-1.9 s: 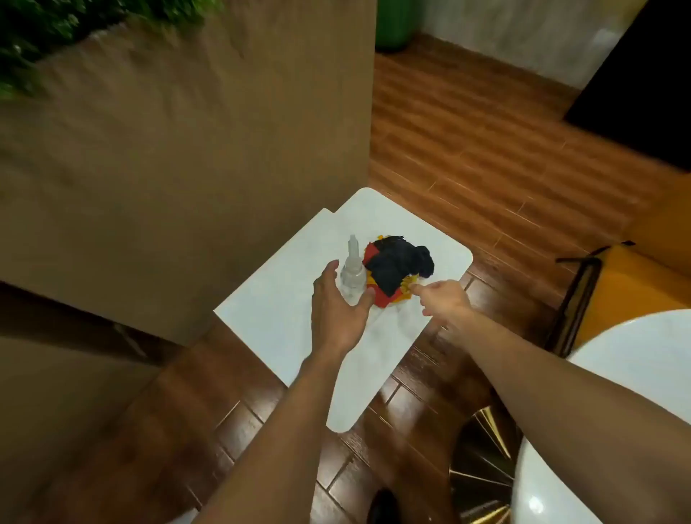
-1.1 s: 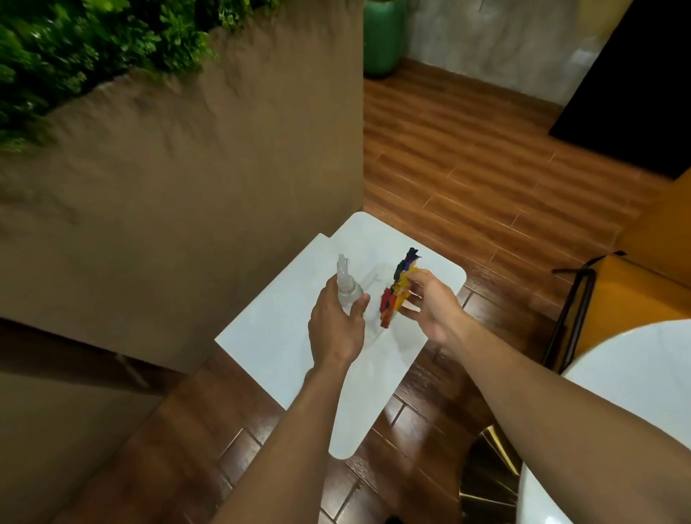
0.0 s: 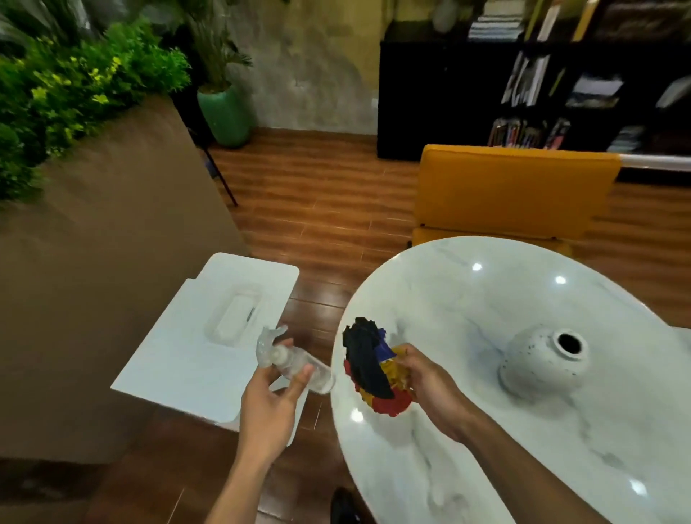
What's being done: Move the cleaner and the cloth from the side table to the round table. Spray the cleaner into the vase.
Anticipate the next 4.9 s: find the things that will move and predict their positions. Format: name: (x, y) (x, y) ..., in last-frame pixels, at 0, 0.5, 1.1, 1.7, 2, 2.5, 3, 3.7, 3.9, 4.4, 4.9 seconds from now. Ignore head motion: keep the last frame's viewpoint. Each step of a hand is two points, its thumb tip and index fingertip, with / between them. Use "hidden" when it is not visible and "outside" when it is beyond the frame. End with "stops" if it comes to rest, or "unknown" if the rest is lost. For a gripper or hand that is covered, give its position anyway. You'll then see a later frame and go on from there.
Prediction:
clear spray bottle: (297, 364) (493, 455) outside (579, 516) (567, 488) (555, 476) (543, 505) (553, 499) (552, 503) (555, 507) (547, 503)
multicolored patchwork cloth: (377, 366) (578, 484) outside stops
white speckled vase: (543, 363) (543, 363) (543, 363) (543, 363) (543, 363) (543, 363) (549, 362) (555, 359) (558, 360) (558, 363) (556, 365)
left hand: (311, 366)/(293, 341) (514, 467)/(490, 425) outside/(580, 466) (613, 523)/(574, 450) (594, 487)/(554, 431) (581, 452)/(561, 415) (573, 443)/(577, 440) (594, 462)/(578, 425) (596, 459)/(579, 442) (606, 473)/(582, 437) (590, 460)/(573, 441)
right hand: (395, 360)/(388, 369) (632, 490)/(626, 495) outside outside (668, 380)/(649, 363) (608, 359)/(592, 355) (600, 361)/(586, 358) (599, 360)/(590, 348) (602, 363)/(591, 347) (599, 364)/(593, 351) (594, 368)/(587, 359)

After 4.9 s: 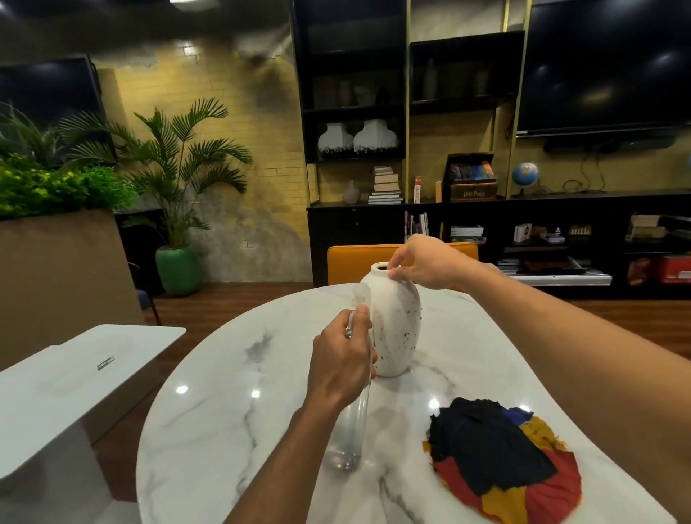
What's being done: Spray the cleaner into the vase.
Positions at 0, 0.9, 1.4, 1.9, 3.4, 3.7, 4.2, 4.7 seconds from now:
clear spray bottle: (352, 402) (354, 406) (354, 407) (349, 410) (349, 417) (352, 418) (351, 420) (347, 425)
left hand: (362, 306)/(372, 328) (370, 307)/(375, 317) (372, 310)/(376, 315) (357, 310)/(368, 334) (355, 311)/(368, 333) (362, 313)/(370, 327) (364, 317)/(370, 331) (367, 322)/(375, 333)

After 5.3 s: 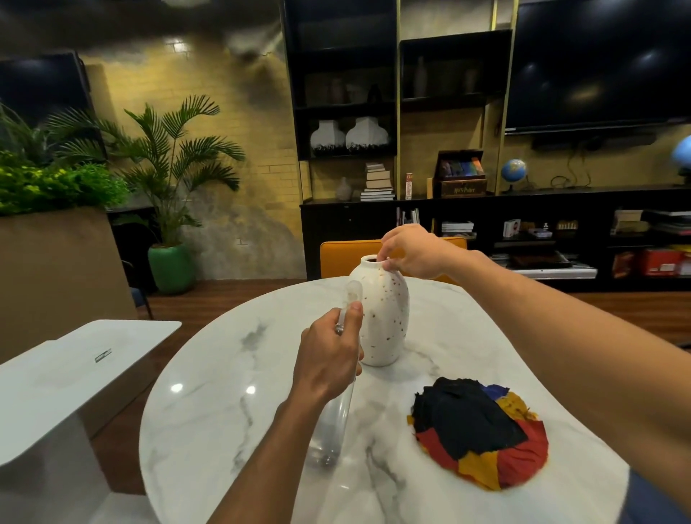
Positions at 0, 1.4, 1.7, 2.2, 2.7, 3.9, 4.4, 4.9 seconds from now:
left hand: (355, 302)/(363, 325) (354, 299)/(361, 321) (349, 299)/(356, 310) (344, 298)/(350, 313) (339, 297)/(348, 314) (347, 298)/(352, 308) (350, 299)/(354, 321) (337, 298)/(348, 322)
right hand: (379, 266)/(376, 264) (369, 265)/(370, 263) (364, 265)/(368, 263) (370, 262)/(364, 262) (358, 262)/(365, 264) (361, 263)/(370, 264) (368, 264)/(370, 260) (361, 262)/(364, 260)

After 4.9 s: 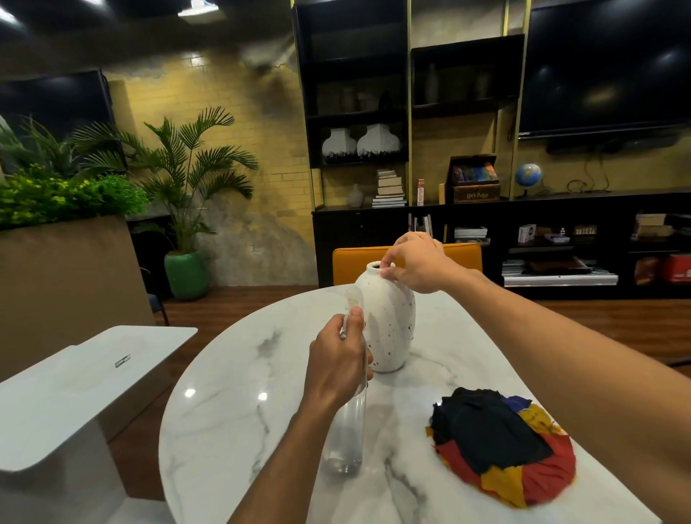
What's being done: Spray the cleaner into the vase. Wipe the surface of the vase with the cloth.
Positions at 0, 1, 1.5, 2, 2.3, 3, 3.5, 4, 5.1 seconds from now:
clear spray bottle: (349, 403) (225, 362) (208, 368) (204, 359) stops
multicolored patchwork cloth: (501, 445) (501, 445) (501, 445) (501, 445) (501, 445) (506, 448) (487, 380) (434, 379) (340, 314)
left hand: (355, 307)/(365, 330) (218, 303)/(238, 301) (194, 319)/(210, 314) (253, 371)/(251, 379) (411, 399)/(406, 405) (454, 410)/(437, 418) (483, 380)/(472, 379) (412, 377)/(409, 362) (345, 306)/(326, 290)
right hand: (377, 269)/(380, 267) (224, 394)/(243, 365) (223, 401)/(236, 377) (303, 399)/(310, 379) (433, 385)/(439, 376) (530, 411)/(554, 434) (482, 344)/(457, 365) (443, 382)/(433, 345) (392, 282)/(386, 266)

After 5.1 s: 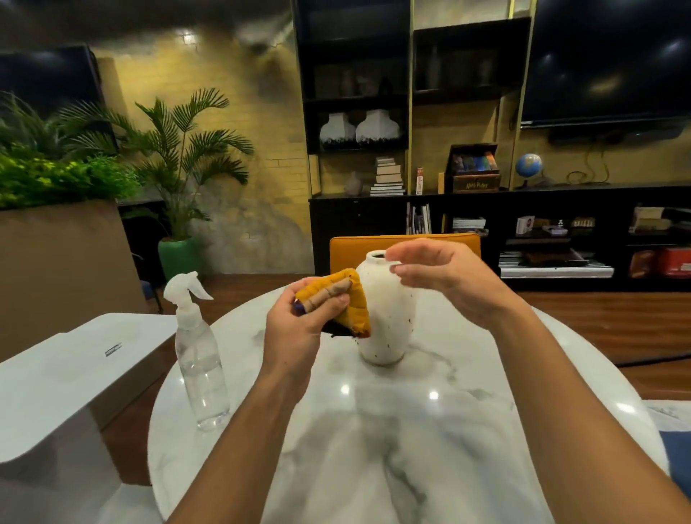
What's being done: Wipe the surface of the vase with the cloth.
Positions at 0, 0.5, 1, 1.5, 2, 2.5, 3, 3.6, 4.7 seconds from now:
multicolored patchwork cloth: (338, 305) (369, 225) (403, 236) (375, 235) (386, 271) (380, 270) (357, 243) (414, 248) (347, 271)
left hand: (344, 297)/(324, 280) (373, 230)/(368, 207) (397, 248)/(410, 234) (356, 255)/(383, 233) (373, 286)/(395, 260) (369, 289)/(385, 254) (355, 250)/(368, 248) (395, 245)/(421, 254) (352, 280)/(345, 258)
right hand: (394, 272)/(387, 254) (374, 294)/(387, 256) (375, 293)/(386, 256) (375, 297)/(386, 259) (380, 300)/(387, 260) (376, 301)/(387, 260) (377, 299)/(387, 261) (379, 298)/(387, 260) (397, 247)/(383, 250)

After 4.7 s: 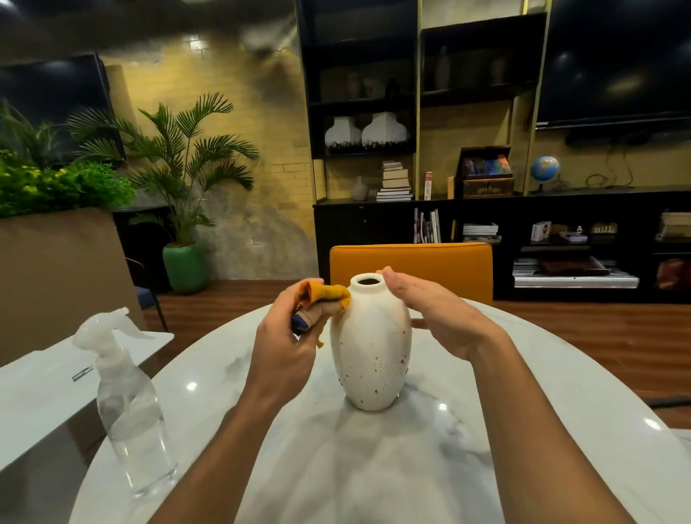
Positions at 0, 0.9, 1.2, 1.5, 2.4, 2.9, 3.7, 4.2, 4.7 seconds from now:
multicolored patchwork cloth: (318, 306) (318, 323) (343, 365) (349, 304) (404, 345) (376, 390) (355, 384) (360, 391) (373, 387)
left hand: (329, 313)/(322, 284) (330, 327)/(330, 305) (342, 378)/(353, 337) (360, 310)/(355, 283) (384, 355)/(395, 324) (357, 405)/(374, 366) (352, 399)/(353, 365) (347, 411)/(345, 394) (362, 411)/(357, 391)
right hand: (384, 273)/(370, 274) (396, 259)/(376, 273) (399, 258)/(377, 272) (406, 254)/(375, 274) (417, 250)/(378, 275) (406, 253)/(377, 274) stops

